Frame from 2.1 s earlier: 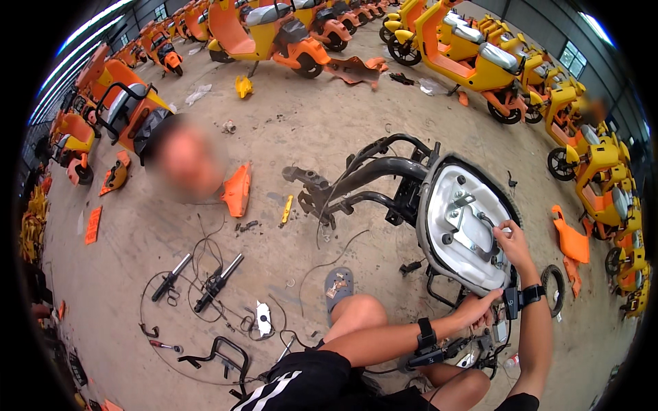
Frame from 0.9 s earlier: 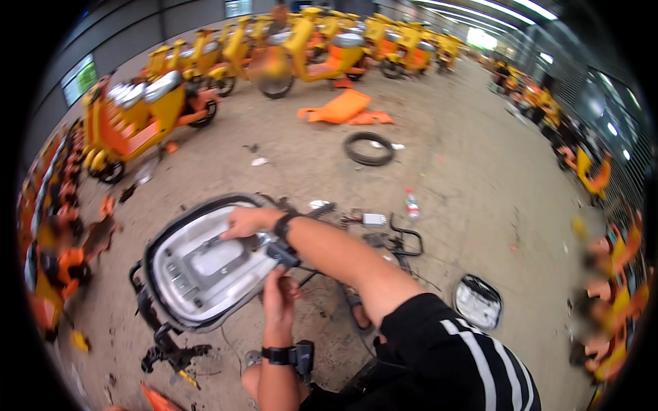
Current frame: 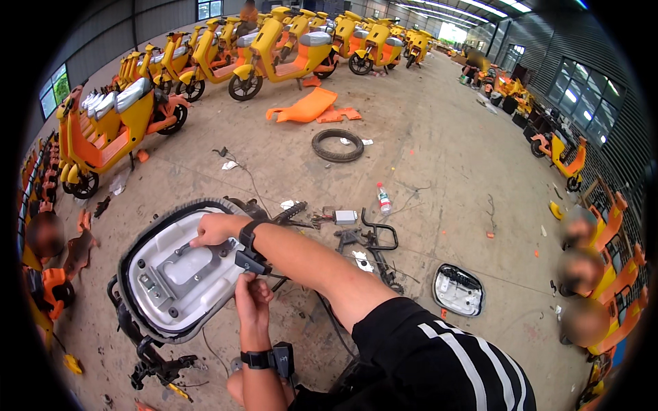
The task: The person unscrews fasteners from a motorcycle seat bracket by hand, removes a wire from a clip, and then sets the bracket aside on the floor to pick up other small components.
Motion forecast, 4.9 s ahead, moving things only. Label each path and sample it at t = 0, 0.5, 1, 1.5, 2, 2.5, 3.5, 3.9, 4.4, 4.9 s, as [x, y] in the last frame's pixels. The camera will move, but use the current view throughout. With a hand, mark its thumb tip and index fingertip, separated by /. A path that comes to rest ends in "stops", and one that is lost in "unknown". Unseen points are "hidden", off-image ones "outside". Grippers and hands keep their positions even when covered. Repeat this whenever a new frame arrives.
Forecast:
dark offset ring wrench: [190, 246] [187, 246] [189, 247] [187, 248] [188, 247] [189, 246] [189, 246] [190, 245] [183, 221] [210, 261]
left hand: [248, 273]/[253, 277] [248, 274]/[253, 277] [249, 274]/[254, 277] [248, 274]/[253, 278] [250, 274]/[253, 279] [251, 274]/[252, 280] [253, 276]/[253, 281] [254, 276]/[256, 278] [253, 274]/[257, 278] [262, 269]/[267, 273]
right hand: [192, 246]/[206, 246] [191, 248]/[210, 247] [192, 249]/[209, 242] [191, 249]/[209, 243] [191, 248]/[210, 241] [192, 248]/[210, 240] [193, 249]/[211, 241] [192, 249]/[213, 242] [181, 232]/[212, 237] [209, 260]/[239, 239]

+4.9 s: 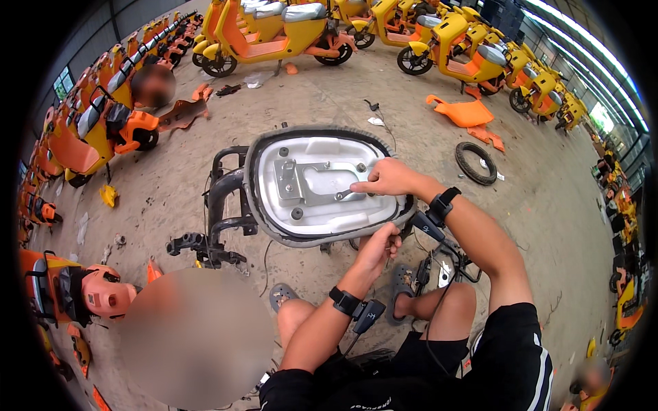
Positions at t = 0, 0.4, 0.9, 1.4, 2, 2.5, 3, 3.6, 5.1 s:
dark offset ring wrench: [352, 191] [352, 194] [349, 195] [346, 197] [347, 197] [395, 169] [389, 174] [377, 176] [428, 195]
left hand: [395, 227]/[395, 234] [393, 227]/[396, 234] [391, 226]/[391, 230] [385, 226]/[383, 229] [388, 225]/[391, 230] [393, 227]/[392, 233] [395, 230]/[395, 236] [397, 226]/[397, 229] [390, 239]/[389, 248]
right hand: [354, 190]/[387, 190] [353, 192]/[382, 199] [350, 195]/[377, 202] [347, 195]/[371, 204] [351, 196]/[375, 209] [397, 171]/[414, 188] [393, 173]/[406, 185] [377, 187]/[385, 193] [430, 196]/[418, 199]

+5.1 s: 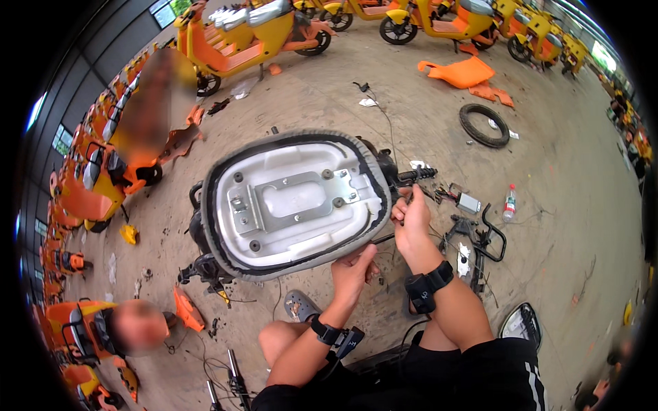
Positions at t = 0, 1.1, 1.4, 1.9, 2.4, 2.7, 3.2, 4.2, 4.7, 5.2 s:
dark offset ring wrench: [414, 185] [410, 181] [417, 182] [402, 170] [408, 179] [405, 177] [406, 179] [416, 179] [414, 184] [405, 185]
left hand: [372, 245]/[375, 254] [351, 239]/[369, 243] [353, 239]/[369, 242] [354, 228]/[373, 232] [351, 238]/[367, 246] [342, 243]/[361, 254] [327, 248]/[350, 267] [307, 257]/[329, 278] [281, 267]/[306, 281] [256, 273]/[279, 280]
right hand: [416, 185]/[402, 192] [402, 187]/[394, 194] [409, 188]/[400, 196] [398, 179]/[385, 194] [418, 179]/[390, 195] [414, 181]/[387, 194] [413, 181]/[389, 193] [423, 180]/[399, 192] [421, 185]/[398, 197] [411, 188]/[389, 200]

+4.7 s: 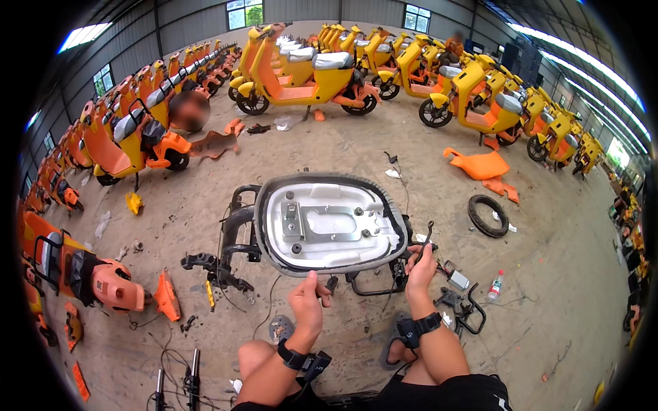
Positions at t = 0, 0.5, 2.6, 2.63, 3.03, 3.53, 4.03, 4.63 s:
dark offset ring wrench: [426, 242] [419, 241] [319, 219] [318, 218] [322, 217] [318, 219] [344, 179] [327, 210]
left hand: [310, 274]/[325, 293] [286, 272]/[303, 285] [288, 253]/[260, 233] [287, 253]/[260, 234] [288, 252]/[266, 234] [279, 250]/[263, 233] stops
right hand: [431, 245]/[410, 250] [423, 245]/[404, 251] [324, 219]/[328, 219] [324, 218]/[328, 219] [324, 217]/[333, 224] [318, 212]/[326, 211] [335, 169]/[335, 172] [332, 213]/[338, 216]

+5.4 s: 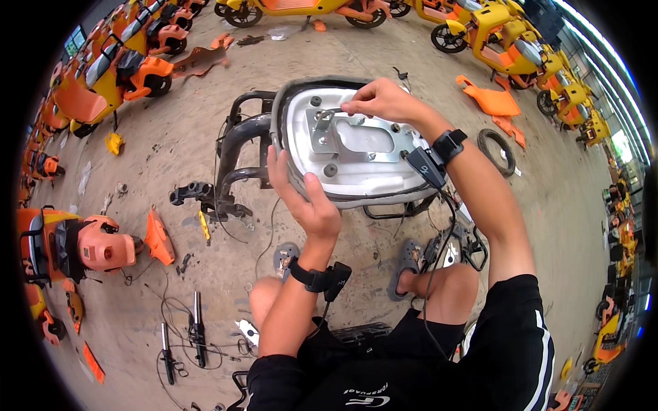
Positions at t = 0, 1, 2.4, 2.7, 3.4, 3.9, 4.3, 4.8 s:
scooter seat with white underside and metal bracket: [355, 142] [360, 146] [379, 138] stops
dark offset ring wrench: [343, 109] hidden [515, 206] [519, 225] [512, 227] [591, 309] [471, 384] [404, 377]
small metal socket piece: hidden hidden hidden hidden hidden [238, 257] [341, 311] [391, 330]
left hand: [308, 175]/[284, 151] [299, 175]/[276, 151] [372, 203]/[377, 204] [374, 196]/[368, 192] [379, 217]/[376, 213] [247, 277]/[254, 250] outside/[258, 406] [391, 332]/[392, 327]
right hand: [343, 107]/[354, 113] [391, 43]/[389, 63] [514, 209]/[507, 199] [521, 232]/[515, 220] [521, 227]/[516, 218] [589, 311]/[591, 300] [473, 383]/[467, 382] [402, 382]/[401, 381]

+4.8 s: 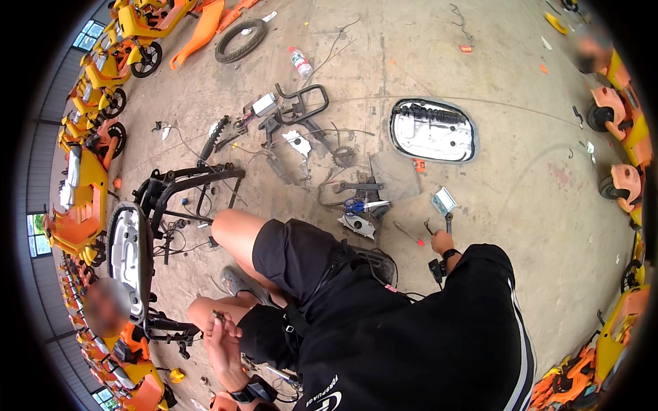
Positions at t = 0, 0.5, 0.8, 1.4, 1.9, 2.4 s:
dark offset ring wrench: [431, 230] [429, 217] [413, 206] [366, 195] hidden hidden
small metal socket piece: [218, 316] [212, 314] [209, 308] [211, 315] [255, 250] hidden
left hand: [215, 320]/[220, 313] [209, 318]/[211, 309] [206, 313]/[208, 303] [210, 319]/[212, 310] [268, 260]/[254, 238] [200, 297]/[191, 285]
right hand: [434, 236]/[435, 235] [434, 228]/[437, 225] [413, 214]/[413, 205] [381, 202]/[381, 195] [262, 237]/[258, 242] [383, 168]/[386, 174]

